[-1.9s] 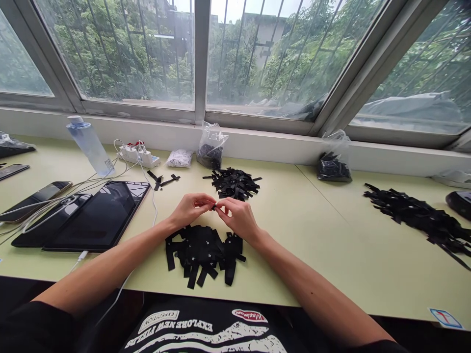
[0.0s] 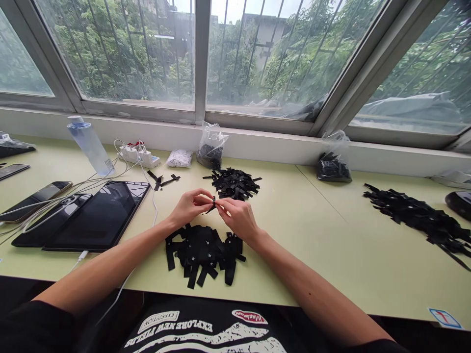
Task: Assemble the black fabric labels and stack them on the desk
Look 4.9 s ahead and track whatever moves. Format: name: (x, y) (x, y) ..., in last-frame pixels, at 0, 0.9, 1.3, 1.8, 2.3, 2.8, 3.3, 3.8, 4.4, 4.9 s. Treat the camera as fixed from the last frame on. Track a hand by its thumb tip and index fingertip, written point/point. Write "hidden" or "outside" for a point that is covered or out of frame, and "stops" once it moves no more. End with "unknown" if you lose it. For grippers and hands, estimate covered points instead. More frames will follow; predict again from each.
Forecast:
left hand: (215, 206)/(213, 200) (215, 207)/(217, 209) stops
right hand: (218, 206)/(214, 204) (221, 207)/(214, 206) (219, 207)/(214, 207) (219, 209)/(214, 208) (219, 208)/(215, 207) (220, 210)/(216, 212) (220, 210)/(217, 211) (220, 208)/(217, 210) (220, 209)/(219, 213) (221, 210)/(220, 214)

